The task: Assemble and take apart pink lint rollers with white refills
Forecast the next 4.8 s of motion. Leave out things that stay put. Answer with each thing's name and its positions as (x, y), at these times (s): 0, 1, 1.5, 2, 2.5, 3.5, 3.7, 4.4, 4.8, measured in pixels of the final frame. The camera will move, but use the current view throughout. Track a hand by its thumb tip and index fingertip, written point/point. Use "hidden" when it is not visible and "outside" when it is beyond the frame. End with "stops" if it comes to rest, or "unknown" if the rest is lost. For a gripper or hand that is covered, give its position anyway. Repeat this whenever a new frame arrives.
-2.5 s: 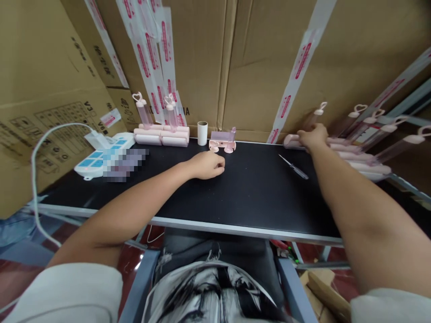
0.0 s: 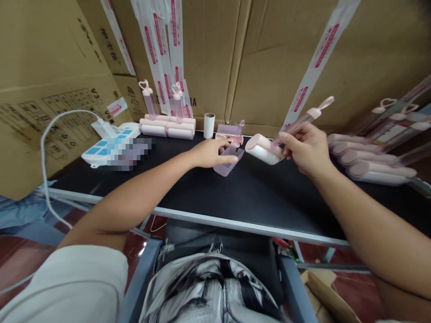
pink lint roller frame: (265, 144) (256, 165) (255, 146) (227, 139) (229, 139) (229, 142) (229, 143) (214, 135) (222, 149)
translucent purple roller cover: (229, 160) (237, 151) stops
translucent purple roller handle: (294, 129) (275, 144) (280, 139) (250, 142) (249, 143) (256, 144) (255, 144) (238, 140) (242, 164)
pink heart-loop handle cap: (321, 108) (289, 122) (309, 125) (275, 142) (275, 145) (282, 145) (282, 143) hidden hidden
white refill roll: (263, 154) (256, 173) (246, 155) (215, 140) (217, 139) (220, 141) (220, 142) (204, 134) (214, 144)
left hand: (236, 161)/(231, 150) (229, 160)/(241, 141) (250, 169)/(246, 139) (229, 137)/(219, 120) (235, 135)/(220, 120) (237, 127)/(231, 126) (237, 130)/(232, 129) (220, 125)/(212, 118) (231, 147)/(223, 127)
right hand: (276, 134)/(285, 137) (259, 156)/(270, 154) (271, 140)/(267, 146) (283, 129)/(270, 145) (267, 143)/(261, 144) (273, 153)/(274, 141) (277, 148)/(272, 141) (255, 163)/(261, 166) (251, 177)/(252, 167)

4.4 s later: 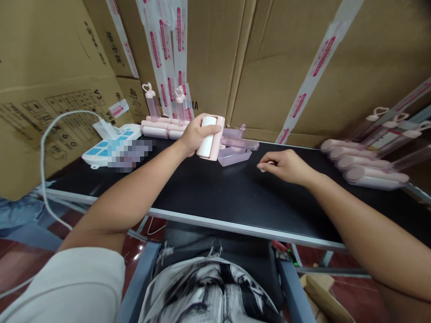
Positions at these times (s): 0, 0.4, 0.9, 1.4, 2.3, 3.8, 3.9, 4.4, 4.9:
pink lint roller frame: (217, 138) (225, 152) (243, 159) (249, 165) (273, 164) (281, 167) (281, 167) (276, 158) (260, 161)
translucent purple roller handle: (241, 144) (244, 167) (253, 167) (252, 175) (255, 188) (269, 187) (269, 186) hidden hidden
white refill roll: (207, 136) (216, 146) (234, 152) (239, 159) (253, 160) (256, 164) (255, 164) (249, 152) (239, 135)
round pink roll end plug: hidden hidden hidden hidden hidden (272, 163) (270, 162) (259, 146) (245, 122)
left hand: (223, 129)/(215, 121) (233, 150)/(226, 131) (252, 161)/(242, 138) (255, 161)/(243, 143) (262, 180)/(254, 157) (263, 185)/(256, 159) (263, 184)/(255, 160) (260, 170)/(249, 149) (245, 140)/(235, 135)
right hand: (256, 166)/(262, 169) (252, 180)/(252, 170) (252, 175)/(255, 169) (248, 178)/(248, 167) (260, 182)/(271, 160) (268, 170)/(280, 168) (269, 167)/(278, 167) (264, 161)/(276, 142) (256, 161)/(269, 146)

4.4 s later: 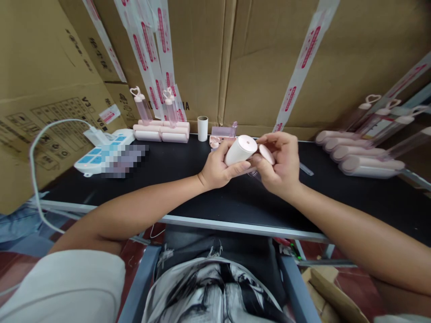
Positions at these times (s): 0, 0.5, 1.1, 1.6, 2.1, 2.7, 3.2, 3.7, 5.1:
pink lint roller frame: (265, 155) (251, 159) (265, 150) (250, 158) (247, 161) (245, 169) (247, 174) (210, 124) (214, 140)
translucent purple roller handle: hidden hidden (272, 156) hidden hidden hidden hidden (314, 117) (255, 149)
white refill roll: (240, 151) (228, 135) (227, 171) hidden hidden hidden hidden (220, 167) (220, 167)
round pink roll end plug: (248, 144) (233, 121) (239, 171) hidden hidden hidden hidden (236, 166) (236, 166)
left hand: (250, 168)/(240, 147) (233, 139)/(225, 134) (222, 178)/(224, 167) (245, 169)/(240, 153) (249, 171)/(243, 165) (250, 173)/(244, 175) (256, 185)/(245, 183) (221, 137)/(227, 136) (219, 150)/(218, 148)
right hand: (253, 158)/(264, 139) (246, 160)/(259, 143) (260, 142)/(274, 134) (247, 171)/(255, 142) (251, 170)/(248, 170) (246, 176)/(245, 162) (250, 182)/(254, 175) (311, 118)/(306, 123) (248, 155)/(244, 151)

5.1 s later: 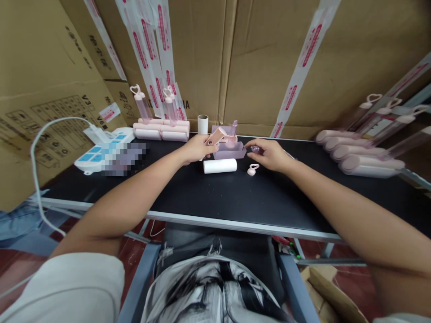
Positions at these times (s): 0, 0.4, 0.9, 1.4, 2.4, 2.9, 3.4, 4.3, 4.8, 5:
pink lint roller frame: (214, 139) (212, 134) (209, 133) (211, 132) (208, 131) (207, 131) (211, 148) (264, 152) (263, 150) (254, 148)
translucent purple roller cover: (230, 151) (242, 147) (253, 136) (247, 137) (259, 142) (262, 140) stops
translucent purple roller handle: (255, 148) (265, 149) (275, 151) (261, 148) (266, 154) (261, 152) (273, 142) (293, 136) (281, 148) (280, 149)
left hand: (219, 149)/(218, 147) (218, 144)/(215, 142) (217, 142)/(215, 140) (219, 141)/(213, 140) (217, 140)/(213, 139) (218, 140)/(212, 139) (204, 152)/(207, 148) (253, 150)/(253, 145) (251, 149)/(250, 148) (236, 154)/(233, 153)
right hand: (248, 154)/(244, 149) (255, 155)/(259, 155) (270, 156)/(268, 156) (259, 153)/(248, 143) (265, 157)/(257, 140) (266, 161)/(260, 155) (270, 146)/(271, 143) (288, 121)/(294, 134) (265, 147)/(272, 148) (265, 146)/(273, 144)

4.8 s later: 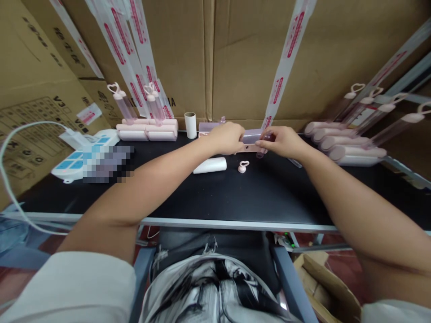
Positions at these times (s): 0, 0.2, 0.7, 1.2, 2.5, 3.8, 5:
pink lint roller frame: (248, 148) (234, 147) stops
translucent purple roller handle: (264, 145) (264, 146) (265, 136) stops
white refill roll: (211, 165) (211, 165) (212, 164) (215, 155) (221, 148) (208, 164) (208, 166)
round pink roll end plug: (226, 163) (226, 163) (226, 163) (234, 153) (242, 147) (247, 160) (243, 164)
round pink roll end plug: hidden hidden hidden hidden (204, 146) (192, 159) (201, 141)
left hand: (240, 146)/(240, 144) (225, 152)/(222, 151) (211, 176)/(213, 156) (214, 165)/(221, 150) (217, 148)/(203, 141) (200, 166)/(195, 159) (210, 148)/(202, 136)
right hand: (254, 143)/(261, 143) (254, 142)/(262, 139) (273, 123)/(275, 118) (235, 161)/(226, 150) (238, 151)/(233, 147) (247, 160)/(251, 163) (240, 155)/(243, 158)

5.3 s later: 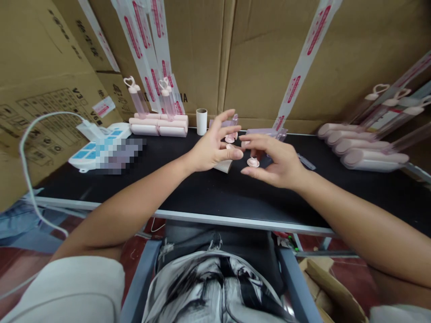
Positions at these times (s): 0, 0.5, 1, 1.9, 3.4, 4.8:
translucent purple roller cover: (261, 132) (261, 132) (261, 132) (261, 132) (249, 130) (252, 127)
translucent purple roller handle: (281, 135) (281, 135) (281, 135) (269, 149) stops
white refill roll: (224, 166) (224, 166) (224, 166) (224, 166) (224, 166) (229, 134)
round pink roll end plug: (230, 139) (245, 143) (263, 160) stops
left hand: (249, 156)/(237, 116) (255, 156)/(245, 118) (233, 142)/(227, 129) (231, 149)/(229, 144) (226, 139)/(224, 137) (229, 149)/(230, 134)
right hand: (240, 171)/(238, 151) (247, 157)/(246, 161) (264, 165)/(266, 167) (261, 147)/(272, 148) (259, 140)/(258, 138) (262, 120)/(257, 106)

